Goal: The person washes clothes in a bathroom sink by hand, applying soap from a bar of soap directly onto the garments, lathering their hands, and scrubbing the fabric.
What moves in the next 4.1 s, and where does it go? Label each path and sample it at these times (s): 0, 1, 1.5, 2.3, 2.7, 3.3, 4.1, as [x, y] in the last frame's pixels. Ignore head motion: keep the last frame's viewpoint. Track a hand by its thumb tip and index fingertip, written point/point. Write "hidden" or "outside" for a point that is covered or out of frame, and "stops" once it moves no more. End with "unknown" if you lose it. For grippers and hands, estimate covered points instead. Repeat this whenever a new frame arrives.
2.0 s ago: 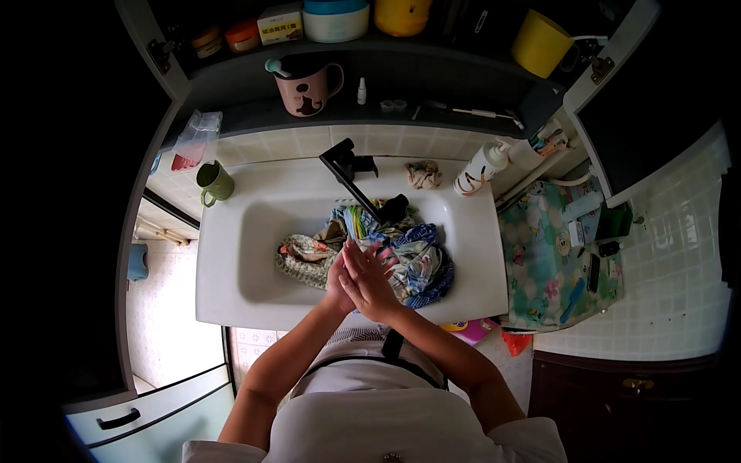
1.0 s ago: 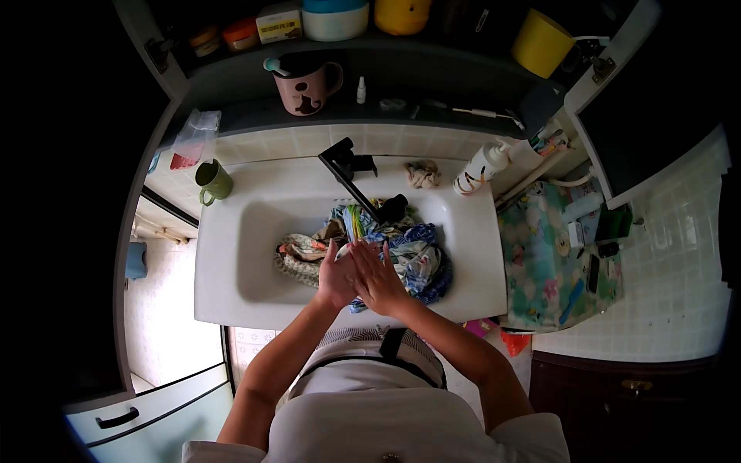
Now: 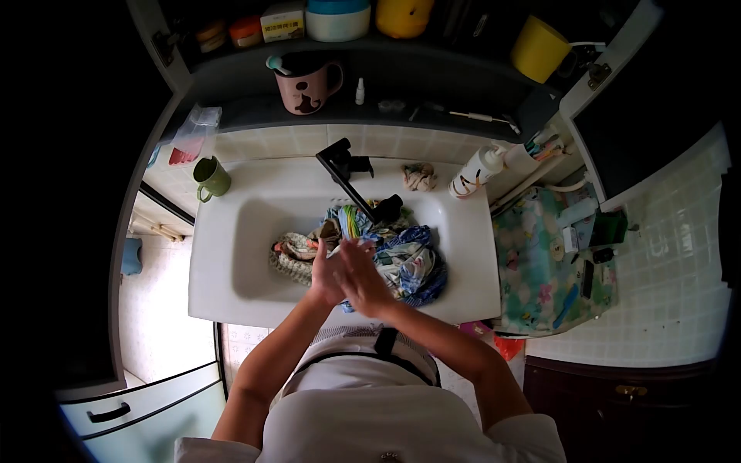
left hand: [318, 238]/[359, 236] [328, 236]/[372, 243] [300, 227]/[350, 220] [326, 230]/[364, 228] [338, 237]/[367, 234] [340, 243]/[365, 243] [335, 241]/[366, 236]
right hand: [340, 276]/[345, 243] [340, 264]/[338, 252] [330, 283]/[317, 261] [345, 266]/[347, 257] [348, 265]/[350, 256] [351, 256]/[352, 262] [348, 268]/[349, 258]

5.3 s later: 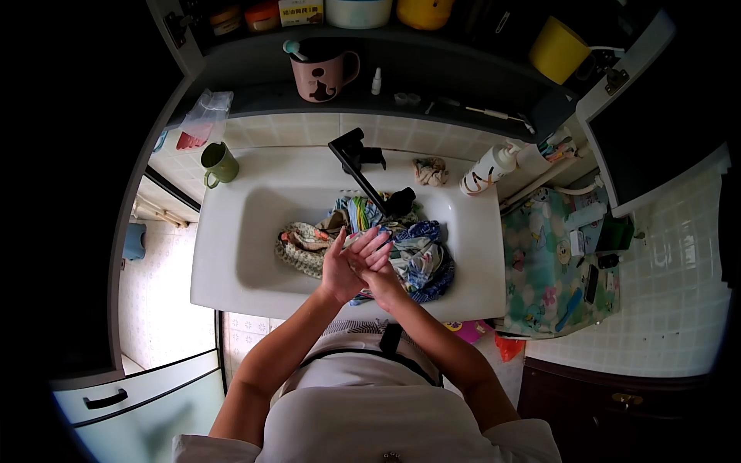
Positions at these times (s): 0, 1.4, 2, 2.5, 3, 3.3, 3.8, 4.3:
left hand: [340, 230]/[376, 228] [336, 227]/[372, 231] [341, 230]/[374, 227] [334, 228]/[376, 225] [332, 227]/[375, 223] [340, 230]/[377, 226] [340, 228]/[375, 223] [331, 241]/[350, 237]
right hand: [353, 264]/[355, 249] [352, 271]/[353, 255] [353, 267]/[356, 248] [359, 260]/[349, 254] [352, 272]/[350, 253] [349, 263]/[351, 248] [346, 265]/[352, 248] [397, 266]/[420, 236]

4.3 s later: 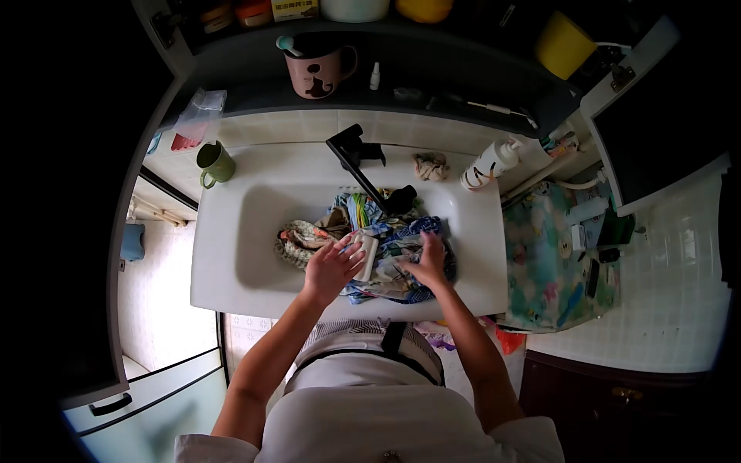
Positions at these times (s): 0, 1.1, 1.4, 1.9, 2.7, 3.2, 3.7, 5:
left hand: [331, 241]/[350, 236] [325, 236]/[341, 231] [328, 239]/[343, 234] [323, 239]/[340, 233] [319, 239]/[334, 232] [310, 243]/[324, 236] [323, 261]/[337, 255] [332, 246]/[345, 247]
right hand: [399, 263]/[421, 232] [400, 262]/[409, 221] [393, 266]/[402, 220] unknown

